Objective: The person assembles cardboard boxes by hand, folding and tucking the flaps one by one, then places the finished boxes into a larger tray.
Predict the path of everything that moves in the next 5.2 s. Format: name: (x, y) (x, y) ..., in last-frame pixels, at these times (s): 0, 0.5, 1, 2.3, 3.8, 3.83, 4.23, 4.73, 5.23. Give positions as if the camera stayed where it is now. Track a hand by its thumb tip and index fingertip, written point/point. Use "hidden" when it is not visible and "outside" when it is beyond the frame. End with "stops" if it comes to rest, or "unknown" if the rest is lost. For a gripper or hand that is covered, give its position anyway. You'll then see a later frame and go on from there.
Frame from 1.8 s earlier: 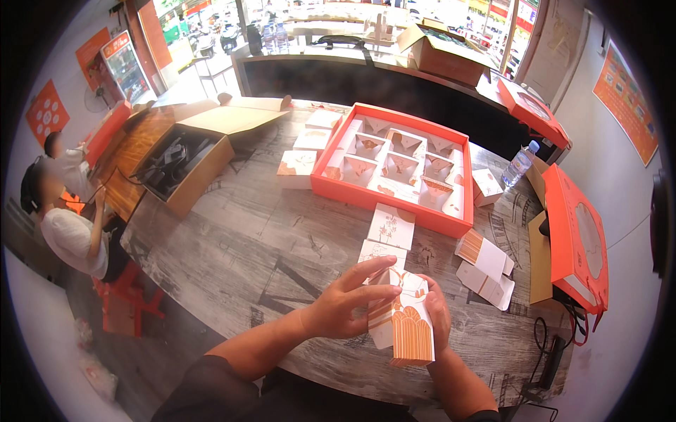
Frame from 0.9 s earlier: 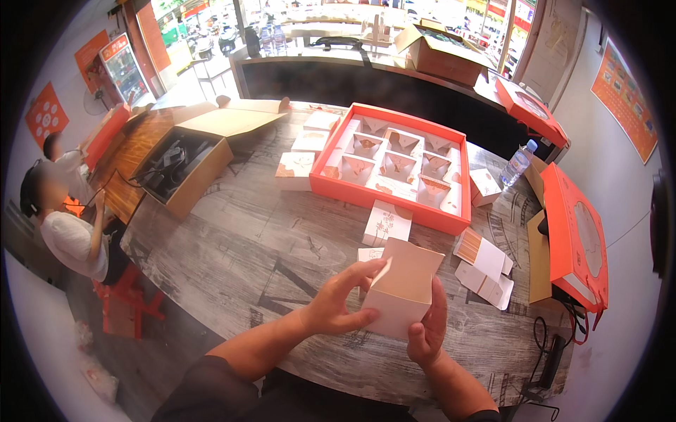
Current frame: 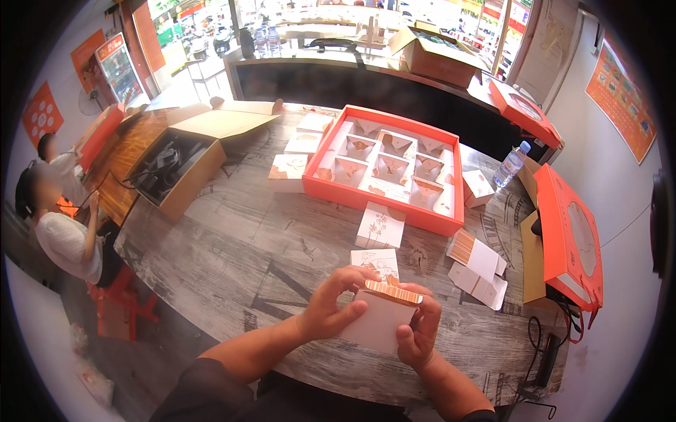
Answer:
small white carton with orange pattern: (380, 316) (379, 314) (382, 319) (378, 323) (376, 327) (376, 327) (377, 332) (372, 330) (380, 326)
left hand: (363, 306)/(366, 279) (366, 305)/(373, 280) (375, 323)/(378, 283) (357, 313)/(378, 308) (370, 325)/(372, 315) (371, 324)/(371, 314) (375, 320)/(381, 312) (374, 322)/(382, 306) (356, 318)/(373, 281)
right hand: (398, 330)/(412, 296) (388, 328)/(406, 304) (401, 320)/(406, 312) (387, 327)/(391, 312) (396, 325)/(395, 317) (398, 324)/(396, 316) (405, 315)/(400, 313) (403, 319)/(399, 313) (399, 329)/(389, 303)

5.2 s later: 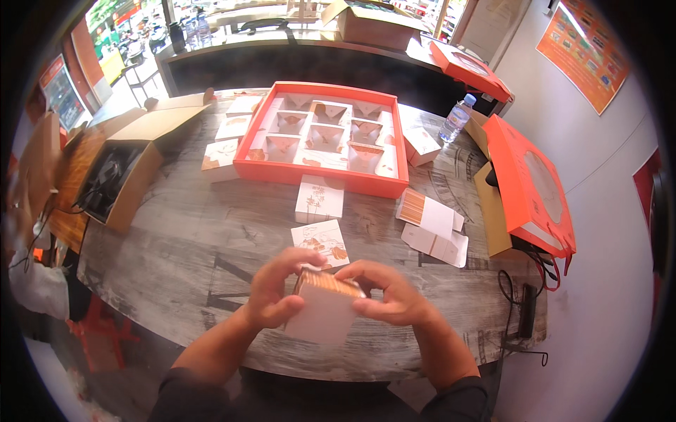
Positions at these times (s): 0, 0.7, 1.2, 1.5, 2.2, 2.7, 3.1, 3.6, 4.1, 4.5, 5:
small white carton with orange pattern: (322, 306) (456, 177) (429, 165) stops
small white carton with orange striped end: (433, 226) (433, 226) (433, 226) (431, 225) (438, 237) (333, 281) (334, 283) (331, 292) (327, 308) (318, 313) (316, 320)
left hand: (302, 300)/(314, 258) (297, 273)/(302, 246) (302, 276)/(305, 248) (302, 280)/(305, 245) (306, 288)/(307, 247) (309, 290)/(305, 228) (309, 298)/(303, 236) (313, 306)/(312, 273) (317, 301)/(312, 287) (321, 286)/(323, 272) (320, 291)/(332, 269)
right hand: (354, 303)/(339, 277) (461, 195)/(478, 174) (427, 192)/(429, 170) (427, 233)/(442, 192) (443, 268)/(437, 231) (379, 280)/(346, 254) (361, 317)/(379, 255) (365, 305)/(363, 263) (361, 311)/(357, 284) (367, 311)/(365, 280) (361, 323)/(374, 283)

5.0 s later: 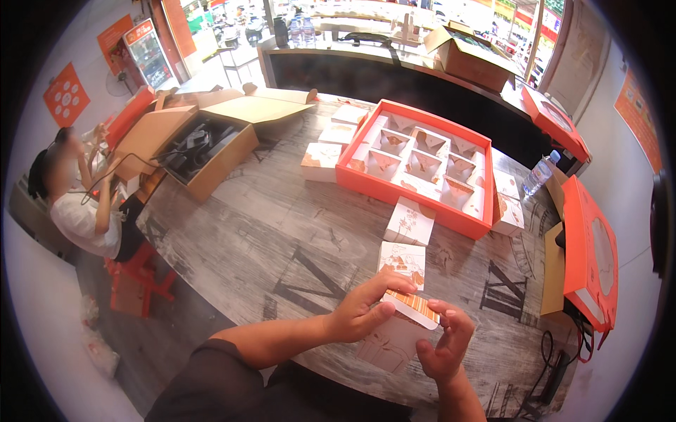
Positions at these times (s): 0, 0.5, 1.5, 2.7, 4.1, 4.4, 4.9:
small white carton with orange striped end: (399, 330) (402, 336) (403, 339) (395, 334) (429, 345) (433, 290) (421, 303)
left hand: (395, 308)/(411, 290) (396, 321)/(411, 295) (399, 332)/(416, 302) (394, 312)/(409, 294) (401, 343)/(422, 305) (401, 320)/(404, 276) (394, 324)/(403, 274)
right hand: (419, 346)/(442, 312) (421, 339)/(433, 324) (428, 335)/(437, 329) (409, 343)/(422, 325) (461, 311)/(441, 305) (450, 337)/(457, 290) (422, 341)/(455, 293)

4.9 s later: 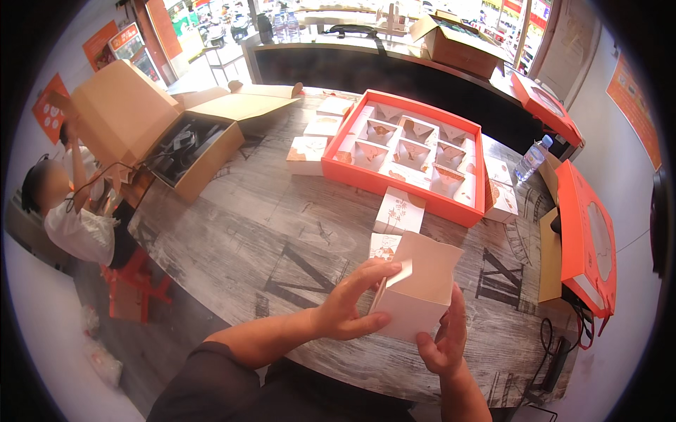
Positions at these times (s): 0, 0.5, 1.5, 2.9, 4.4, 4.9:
small white carton with orange striped end: (414, 295) (402, 314) (398, 323) (394, 323) (428, 281) (505, 243)
left hand: (387, 317)/(394, 266) (387, 312)/(389, 296) (389, 317)/(394, 286) (384, 305)/(393, 304) (362, 312)/(396, 259) (377, 298)/(394, 266)
right hand: (417, 334)/(448, 284) (419, 336)/(431, 301) (412, 337)/(430, 315) (411, 335)/(423, 312) (432, 311)/(454, 279) (513, 266)/(510, 265)

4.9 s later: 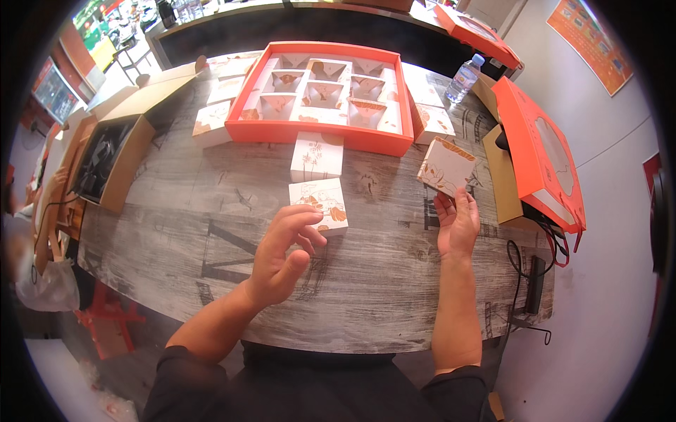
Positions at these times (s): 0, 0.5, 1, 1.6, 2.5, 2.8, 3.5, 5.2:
small white carton with orange striped end: (447, 167) (436, 155) stops
red tray with white compartments: (322, 95) (322, 95) (322, 95) (321, 96) (317, 137) (317, 163) (316, 171) (316, 171)
small white box with bamboo print: (317, 157) (317, 157) (317, 157) (317, 157) (319, 224) (320, 259) (307, 270) (354, 278)
small white box with orange landscape print: (319, 204) (319, 204) (319, 204) (319, 204) (311, 282) (310, 318) (310, 326) (280, 312)
left hand: (303, 256)/(318, 215) (322, 260)/(325, 235) (314, 239)/(300, 195) (313, 156)/(308, 125) (316, 222)/(311, 187) (317, 258)/(312, 223) (313, 354)/(310, 311) (273, 338)/(275, 296)
right hand: (461, 189)/(457, 189) (417, 208)/(415, 203) (362, 245)/(373, 226) (365, 234)/(374, 211) (370, 242)/(383, 222) (370, 250)/(381, 234) (332, 296)/(323, 261) (375, 305)/(362, 263)

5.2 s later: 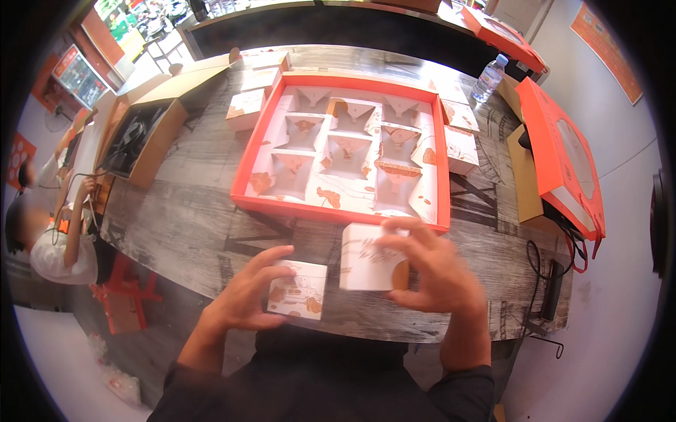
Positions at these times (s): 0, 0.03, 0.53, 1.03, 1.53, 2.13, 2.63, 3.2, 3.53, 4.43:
small white box with bamboo print: (374, 257) (380, 252) (395, 135) (358, 114) (357, 114) (358, 113) (357, 112) (352, 116) (354, 115) (341, 114)
left hand: (288, 317)/(295, 273) (291, 318)/(298, 272) (351, 245)/(356, 206) (351, 220)/(361, 208) (352, 222)/(363, 210) (355, 221)/(362, 211) (357, 223)/(362, 211) (356, 223)/(360, 212) (357, 221)/(363, 207) (331, 191)/(334, 178)
right hand: (393, 290)/(383, 243) (398, 286)/(391, 237) (405, 169)/(407, 114) (367, 127)/(361, 97) (367, 129)/(360, 96) (366, 130)/(360, 96) (358, 135)/(363, 95) (337, 146)/(343, 102) (343, 141)/(350, 104) (319, 322)/(311, 269)

